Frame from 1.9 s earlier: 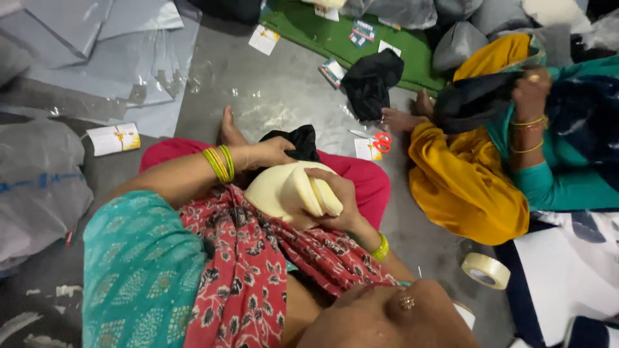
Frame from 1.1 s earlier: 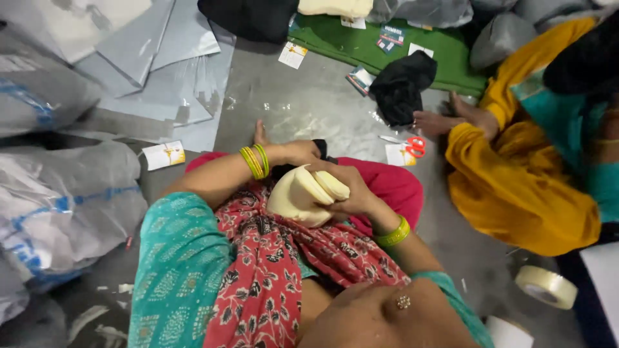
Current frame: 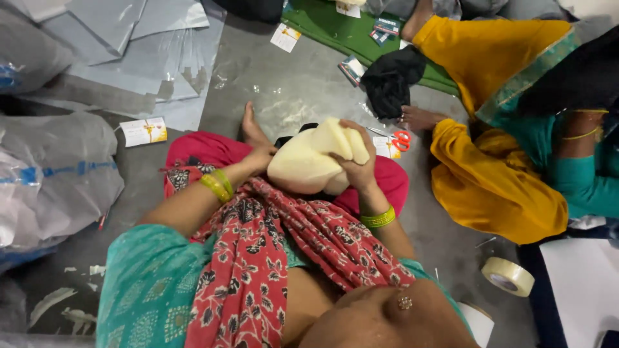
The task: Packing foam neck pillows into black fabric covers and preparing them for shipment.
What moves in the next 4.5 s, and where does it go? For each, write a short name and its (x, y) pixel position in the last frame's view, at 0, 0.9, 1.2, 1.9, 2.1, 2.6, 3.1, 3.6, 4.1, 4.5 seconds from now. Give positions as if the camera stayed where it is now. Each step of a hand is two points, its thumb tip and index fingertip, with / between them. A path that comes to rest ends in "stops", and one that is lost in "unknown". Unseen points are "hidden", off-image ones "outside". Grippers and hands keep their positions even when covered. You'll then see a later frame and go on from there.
cream foam neck pillow: (311, 159) (328, 147) (321, 157) (302, 181) (299, 185) (299, 190) (286, 206) (290, 185) (306, 152) (305, 148)
black fabric pillow cover: (295, 137) (295, 181) (295, 181) (314, 142) (317, 146) (337, 171) (342, 176) (286, 149) (296, 196) (305, 191)
left hand: (284, 161)/(287, 158) (284, 145)/(291, 146) (287, 159)/(289, 154) (297, 156)/(296, 159) (299, 151)/(304, 162) (318, 169)/(312, 170) (309, 184)/(317, 173) (267, 173)/(264, 150) (295, 141)/(290, 143) (281, 149)/(281, 140)
right hand: (329, 154)/(342, 124) (356, 150)/(373, 126) (342, 155)/(357, 133) (304, 209)/(297, 198) (300, 219)/(286, 204) (281, 234)/(258, 213) (279, 236)/(254, 211) (301, 201)/(294, 170) (318, 148)/(326, 113) (309, 147)/(336, 117)

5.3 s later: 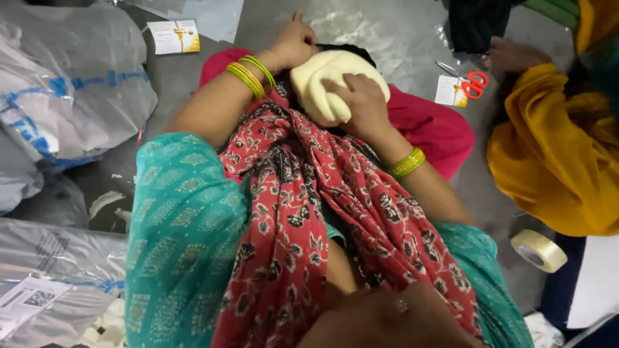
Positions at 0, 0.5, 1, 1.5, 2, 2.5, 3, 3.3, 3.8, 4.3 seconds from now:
cream foam neck pillow: (331, 83) (334, 87) (400, 59) (380, 52) (376, 53) (370, 66) (373, 68) (366, 73) (366, 78) (345, 91)
black fabric pillow cover: (348, 56) (350, 48) (353, 119) (353, 119) (353, 119) (353, 119) (353, 119) (353, 119) (322, 113) (357, 48)
left hand: (317, 50)/(316, 51) (337, 55)/(327, 61) (354, 93)/(355, 52) (342, 100)/(344, 91) (334, 97)/(340, 86) (333, 101)/(337, 88) (333, 105)/(337, 94) (325, 100)/(324, 86) (329, 59)/(329, 63) (331, 59)/(329, 65)
right hand: (332, 109)/(322, 83) (340, 105)/(340, 73) (406, 53)/(426, 30) (389, 47)/(406, 27) (382, 52)/(410, 20) (377, 71)/(400, 31) (379, 72)/(401, 31) (371, 86)/(385, 44) (375, 83)/(407, 30) (354, 104)/(359, 60)

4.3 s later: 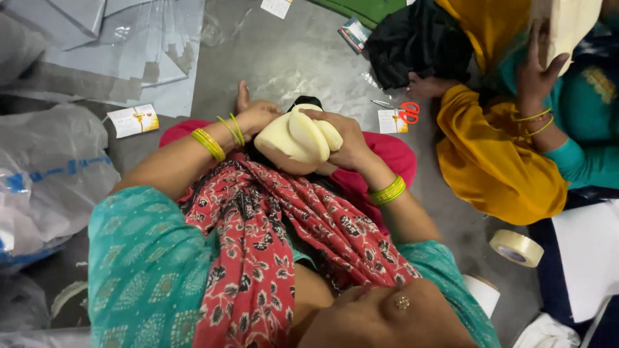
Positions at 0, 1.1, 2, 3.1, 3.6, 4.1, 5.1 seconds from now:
cream foam neck pillow: (296, 141) (283, 146) (318, 132) (291, 167) (282, 171) (279, 164) (282, 137)
black fabric pillow cover: (305, 106) (295, 112) (289, 162) (320, 138) (327, 159) (320, 168) (304, 129)
left hand: (285, 118)/(286, 123) (277, 130)/(275, 120) (286, 137)/(292, 128) (304, 147)/(303, 139) (314, 138)/(313, 134) (309, 130)/(308, 127) (276, 115)/(279, 115)
right hand: (307, 151)/(302, 115) (297, 150)/(290, 119) (326, 131)/(337, 95) (287, 182)/(266, 168) (282, 179)/(264, 162) (280, 179)/(265, 153) (280, 155)/(288, 117)

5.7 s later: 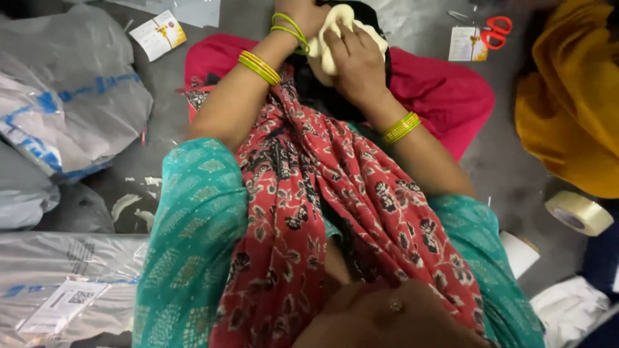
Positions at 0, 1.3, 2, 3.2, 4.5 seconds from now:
cream foam neck pillow: (343, 41) (355, 74) (340, 76) (379, 70) (373, 41)
black fabric pillow cover: (334, 82) (345, 100) (338, 93) (327, 61) (355, 72)
left hand: (333, 8)/(328, 2) (371, 51)/(371, 43) (379, 49)/(376, 42) (348, 106)/(346, 99) (354, 4)/outside
right hand: (324, 61)/(330, 33) (326, 66)/(337, 47) (343, 49)/(354, 34) (338, 79)/(342, 73) (376, 32)/outside

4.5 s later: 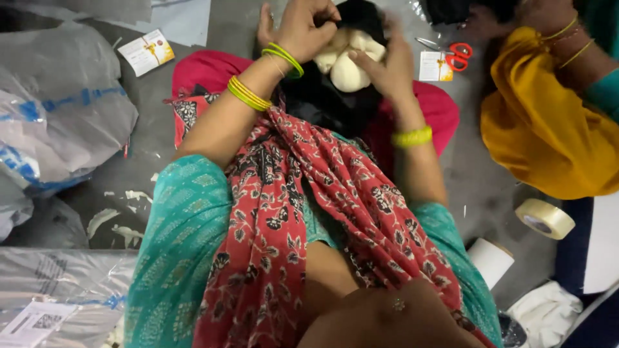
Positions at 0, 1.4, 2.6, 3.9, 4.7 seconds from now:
cream foam neck pillow: (350, 60) hidden (347, 107) (266, 58) hidden
black fabric pillow cover: (334, 87) (334, 30) (342, 31) (325, 36) (317, 51)
left hand: (331, 28)/(331, 17) (291, 23)/outside (297, 76)/(292, 19) (254, 8)/(315, 0) outside
right hand: (353, 52)/(381, 17) (395, 9)/(392, 14) (394, 44)/(392, 26) (385, 47)/(394, 31) (395, 33)/(388, 36)

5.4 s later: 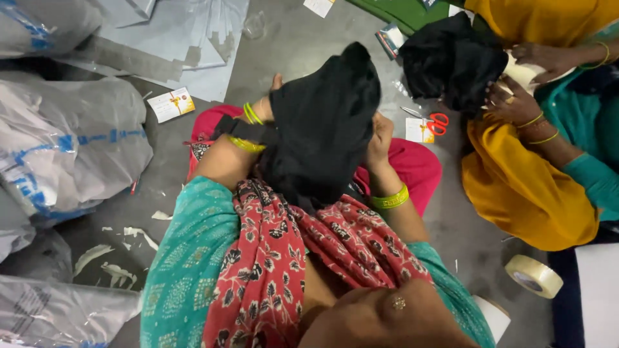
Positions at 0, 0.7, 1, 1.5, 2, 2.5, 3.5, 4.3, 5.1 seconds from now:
cream foam neck pillow: hidden hidden (287, 132) (304, 126) (322, 128) (300, 117) hidden (350, 135) hidden
black fabric pillow cover: (319, 126) (312, 112) (316, 105) (319, 87) (314, 96) (315, 96) (340, 130) (343, 138) (332, 118)
left hand: (276, 77)/(320, 81) (239, 78)/(272, 79) (275, 76)/(303, 76) (302, 82)/(320, 81) (313, 111)/(312, 103) (299, 108)/(283, 87) (330, 157)/(337, 153) (344, 123)/(353, 105) (363, 152)/(367, 140)
right hand: (366, 116)/(362, 126) (350, 126)/(354, 132) (341, 128)/(355, 108) (351, 88)/(373, 60) (330, 127)/(349, 79) (313, 122)/(325, 109) (322, 163)/(330, 162) (361, 151)/(363, 148) (337, 154)/(342, 138)

